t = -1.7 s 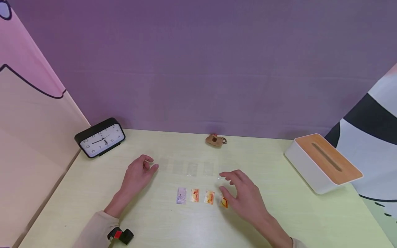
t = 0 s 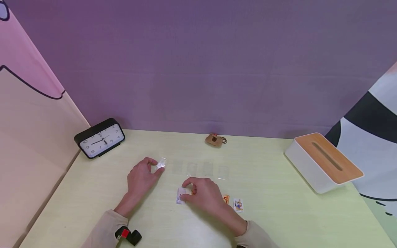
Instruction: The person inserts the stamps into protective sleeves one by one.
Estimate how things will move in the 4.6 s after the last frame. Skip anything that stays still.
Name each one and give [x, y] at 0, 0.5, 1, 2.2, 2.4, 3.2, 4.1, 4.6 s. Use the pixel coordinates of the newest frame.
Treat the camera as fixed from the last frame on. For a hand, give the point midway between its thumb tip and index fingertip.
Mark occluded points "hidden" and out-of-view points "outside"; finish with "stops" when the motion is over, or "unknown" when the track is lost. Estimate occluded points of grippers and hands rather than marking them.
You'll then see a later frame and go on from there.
pale purple stamp: [181, 195] [182, 197] [184, 191] [197, 181] [197, 181] [198, 176] stops
clear plastic sleeve: [162, 164] [163, 165] [165, 166] [176, 171] [177, 172] [185, 178] [191, 184] [191, 183]
left hand: [169, 165] [169, 167] [169, 167] [181, 171] [182, 172] [189, 178] [196, 186] [196, 185]
right hand: [191, 190] [192, 192] [192, 189] [205, 181] [205, 181] [204, 177] stops

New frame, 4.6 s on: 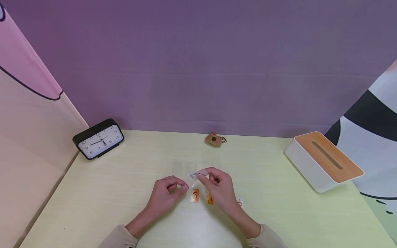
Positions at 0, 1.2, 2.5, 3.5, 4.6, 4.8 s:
pale purple stamp: [198, 174] [196, 177] [194, 180] [191, 181] stops

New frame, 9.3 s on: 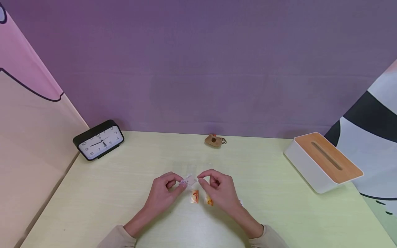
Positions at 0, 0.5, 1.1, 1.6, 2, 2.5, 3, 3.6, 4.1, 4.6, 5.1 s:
pale purple stamp: [189, 182] [193, 185] [194, 189] [187, 183] [174, 175] [163, 166] stops
clear plastic sleeve: [189, 182] [193, 185] [194, 188] [187, 182] [174, 174] [163, 166] stops
left hand: [194, 183] [198, 186] [198, 189] [191, 184] [178, 176] [168, 167] [168, 169] [167, 168] [167, 167] [168, 165] [175, 165]
right hand: [206, 178] [208, 180] [207, 180] [211, 177] [219, 179] stops

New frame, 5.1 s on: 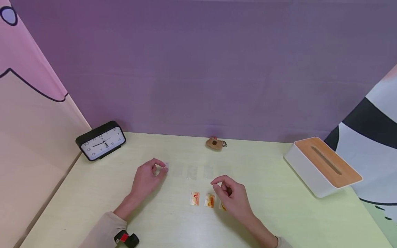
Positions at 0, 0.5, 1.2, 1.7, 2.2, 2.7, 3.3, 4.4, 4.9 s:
orange and red stamp: [195, 199] [195, 199] [195, 199] [195, 199] [195, 199] [196, 200] [198, 197] [201, 191] [201, 187]
clear plastic sleeve: [178, 170] [178, 170] [178, 170] [178, 170] [179, 170] [179, 171] [181, 173] [187, 181] [190, 185]
left hand: [175, 166] [182, 169] [183, 170] [184, 170] [184, 171] [184, 172] [184, 173] [191, 183] [194, 185]
right hand: [220, 183] [217, 185] [210, 187] [204, 191] [203, 194] [205, 193] [210, 194] [210, 188] [211, 185]

